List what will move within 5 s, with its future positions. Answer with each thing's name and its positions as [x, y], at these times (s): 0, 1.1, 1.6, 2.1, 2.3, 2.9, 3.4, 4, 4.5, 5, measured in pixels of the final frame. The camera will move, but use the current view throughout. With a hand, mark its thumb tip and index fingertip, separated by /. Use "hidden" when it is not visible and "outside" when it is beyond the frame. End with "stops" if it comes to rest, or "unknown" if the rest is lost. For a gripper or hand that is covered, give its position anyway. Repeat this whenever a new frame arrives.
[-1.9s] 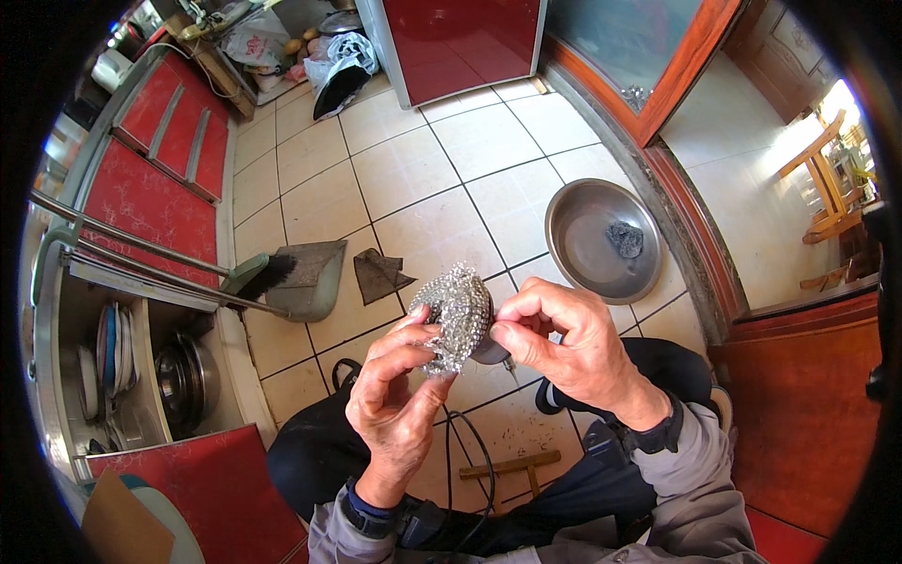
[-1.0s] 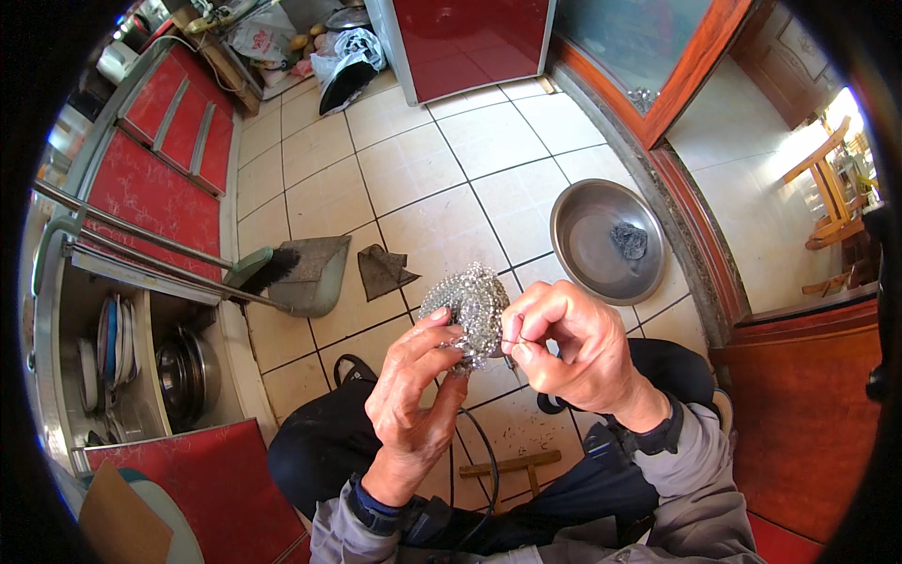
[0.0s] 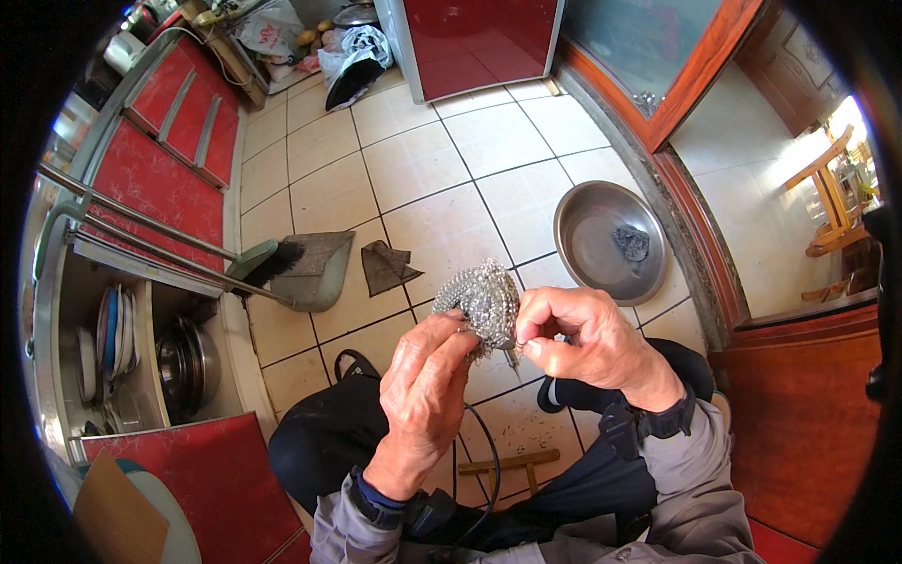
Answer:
steel wool scrubber with purple handle: [478, 306] [469, 305] [471, 303] [483, 315] [492, 332] [493, 400] [500, 400] [488, 384] [485, 415] [475, 423]
thin metal wire: [514, 347] [503, 312] [502, 307] [513, 306] [522, 309] [527, 341] [520, 344] [539, 367] [568, 335] [560, 313]
left hand: [467, 352]/[469, 336] [463, 343]/[458, 318] [464, 342]/[454, 315] [472, 343]/[460, 310] [477, 348]/[462, 315] [472, 375]/[481, 342] [497, 388]/[501, 346] [481, 375]/[465, 335] [466, 402]/[478, 355] [457, 397]/[486, 362]
right hand: [523, 349]/[529, 344] [512, 321]/[512, 327] [522, 308]/[518, 318] [534, 307]/[525, 311] [544, 305]/[531, 301] [553, 339]/[542, 329] [551, 337]/[533, 321] [592, 366]/[581, 350] [597, 339]/[589, 324] [512, 320]/[500, 334]

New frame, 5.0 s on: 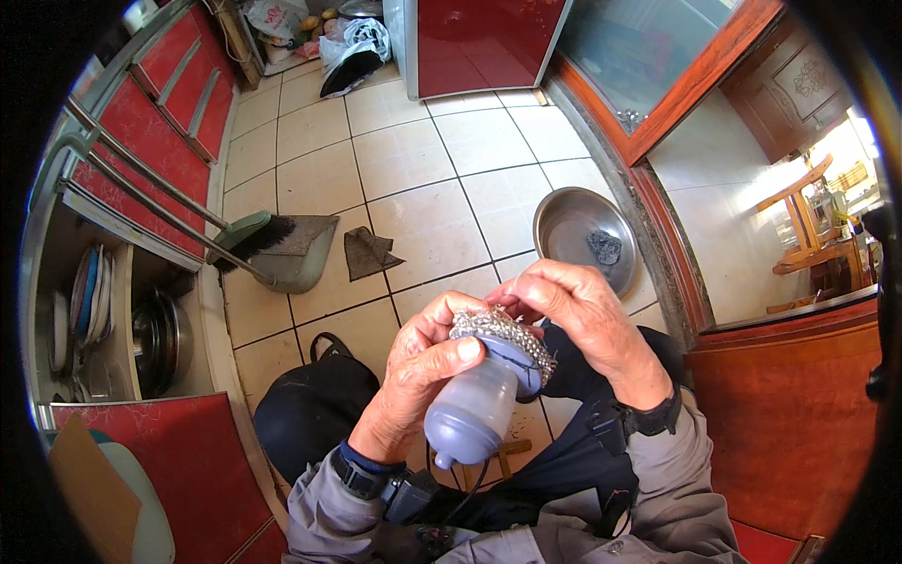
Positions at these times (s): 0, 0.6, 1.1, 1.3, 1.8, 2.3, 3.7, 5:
steel wool scrubber with purple handle: [486, 372] [483, 369] [477, 374] [495, 391] [495, 370] [506, 355] [509, 339] [495, 342]
thin metal wire: [555, 283] [544, 271] [565, 284] [534, 301] hidden hidden [549, 327] [536, 372]
left hand: [474, 343]/[494, 319] [462, 338]/[478, 313] [457, 339]/[477, 320] [493, 362]/[501, 337] [488, 338]/[502, 317] [487, 334]/[497, 306] [508, 340]/[496, 301] [524, 368]/[492, 294]
right hand: [519, 282]/[502, 299] [572, 258]/[569, 257] [577, 280]/[574, 280] [547, 304]/[545, 298] [586, 302]/[590, 287] [553, 346]/[559, 339] [555, 336]/[559, 318] [539, 390]/[554, 378]

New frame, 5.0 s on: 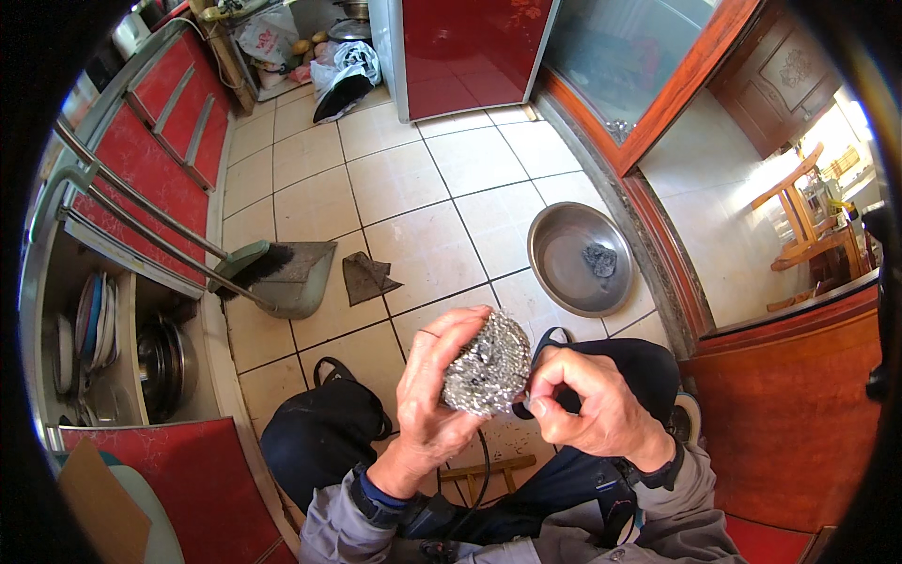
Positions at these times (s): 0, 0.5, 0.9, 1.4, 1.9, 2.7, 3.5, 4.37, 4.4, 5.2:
steel wool scrubber with purple handle: [486, 365] [489, 355] [486, 351] [492, 356] [484, 346] [476, 356] [492, 352] [489, 346] stops
thin metal wire: [527, 392] [533, 370] [526, 372] [524, 369] [522, 366] [527, 383] [513, 394] [518, 376] [518, 376] [519, 361]
left hand: [516, 388]/[481, 321] [521, 392]/[486, 311] [519, 385]/[489, 311] [520, 391]/[496, 318] [513, 380]/[483, 312] [514, 385]/[444, 298] [513, 396]/[455, 300] [510, 374]/[476, 309] [509, 372]/[475, 309] [481, 339]/[468, 308]
right hand: [532, 409]/[545, 397] [540, 384]/[558, 376] [537, 375]/[552, 372] [545, 383]/[556, 379] [536, 384]/[540, 365] [526, 395]/[532, 374] [520, 410]/[532, 385] [529, 380]/[535, 367] [529, 381]/[534, 368] [525, 368]/[524, 354]

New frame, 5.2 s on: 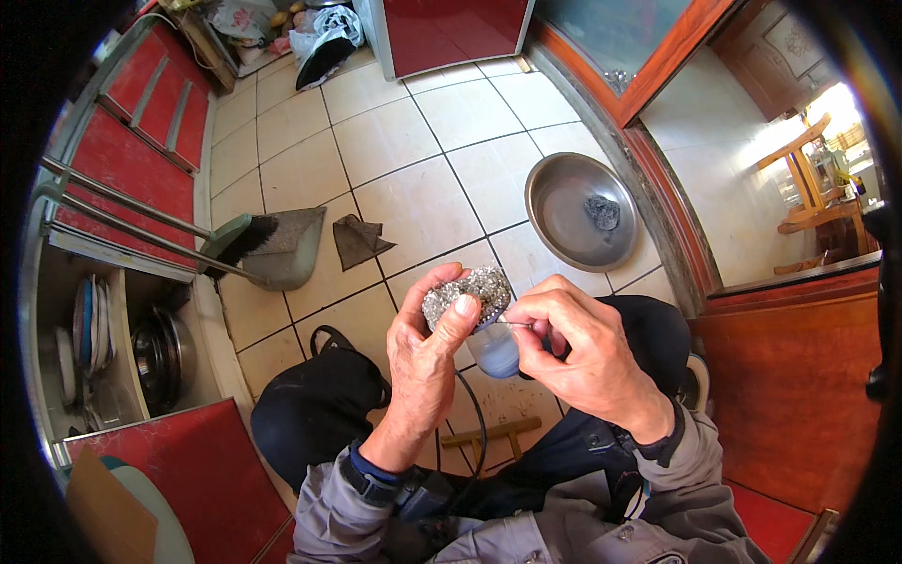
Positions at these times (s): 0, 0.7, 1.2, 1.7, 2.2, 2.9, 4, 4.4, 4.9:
steel wool scrubber with purple handle: [475, 309] [468, 305] [473, 309] [455, 302] [458, 303] [475, 307] [479, 322] [485, 320] [474, 313]
thin metal wire: [513, 324] [503, 324] [507, 315] [498, 320] [498, 319] [508, 314] [494, 312] [496, 311] hidden
left hand: [470, 300]/[456, 266] [478, 312]/[458, 264] [470, 306]/[469, 267] [454, 313]/[446, 257] [482, 324]/[450, 259] [513, 342]/[470, 263] [523, 357]/[463, 251] [508, 363]/[466, 250] [499, 358]/[454, 247]
right hand: [521, 332]/[518, 316] [516, 339]/[521, 324] [524, 323]/[530, 315] [513, 330]/[510, 307] [507, 330]/[509, 319] [521, 327]/[523, 311] [510, 320]/[505, 302] [516, 313]/[508, 302] [507, 303]/[492, 290]

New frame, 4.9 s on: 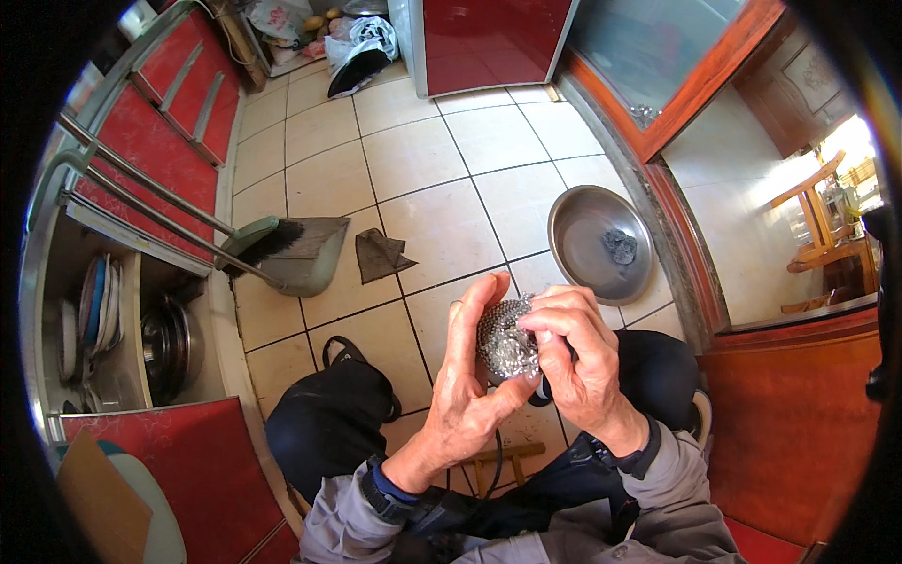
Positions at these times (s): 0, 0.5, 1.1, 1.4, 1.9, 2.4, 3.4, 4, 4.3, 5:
steel wool scrubber with purple handle: [507, 340] [520, 329] [550, 329] [545, 340] [544, 328] [549, 316] stops
left hand: [527, 384]/[492, 274] [466, 331]/[454, 265] [371, 323]/[376, 304] [365, 341]/[366, 315] [386, 314]/[387, 297] [378, 272]/[393, 218] [392, 285]/[393, 270] [369, 313]/[385, 268] [368, 306]/[384, 259] [376, 297]/[382, 264]
right hand: [539, 332]/[528, 320] [534, 370]/[538, 315] [556, 367]/[573, 320] [553, 377]/[569, 337] [553, 366]/[565, 321] [558, 355]/[574, 306] stops

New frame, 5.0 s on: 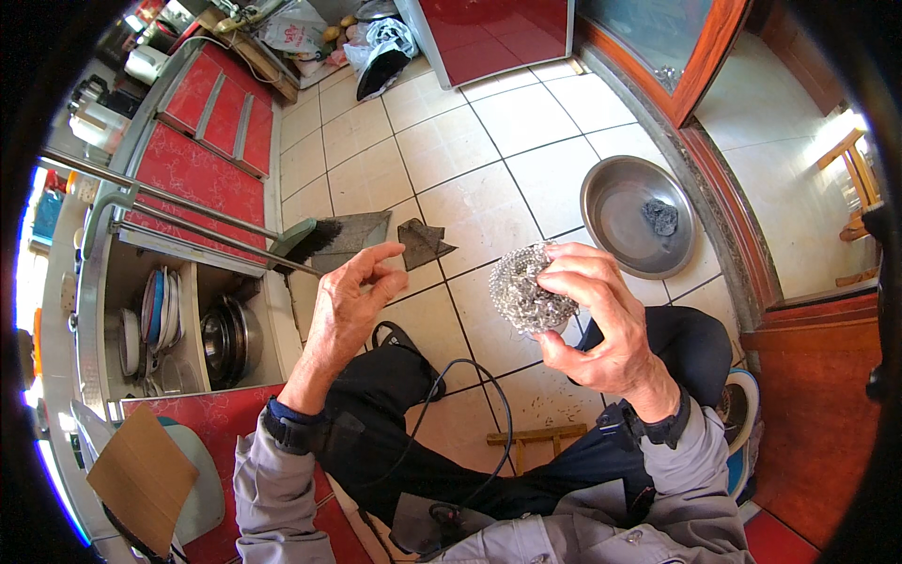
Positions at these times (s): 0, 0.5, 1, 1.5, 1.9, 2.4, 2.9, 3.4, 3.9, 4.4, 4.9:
steel wool scrubber with purple handle: [533, 290] [531, 291] [529, 291] [530, 291] [532, 291] [504, 320] [496, 319] [499, 306] stops
left hand: [390, 281]/[396, 251] [398, 277]/[401, 250] [411, 299]/[412, 247] [406, 282]/[409, 253] [420, 282]/[415, 257] [465, 340]/[513, 297] [478, 354]/[499, 277] [506, 331]/[487, 268] [520, 341]/[488, 274] [521, 340]/[486, 273] [519, 338]/[495, 276]

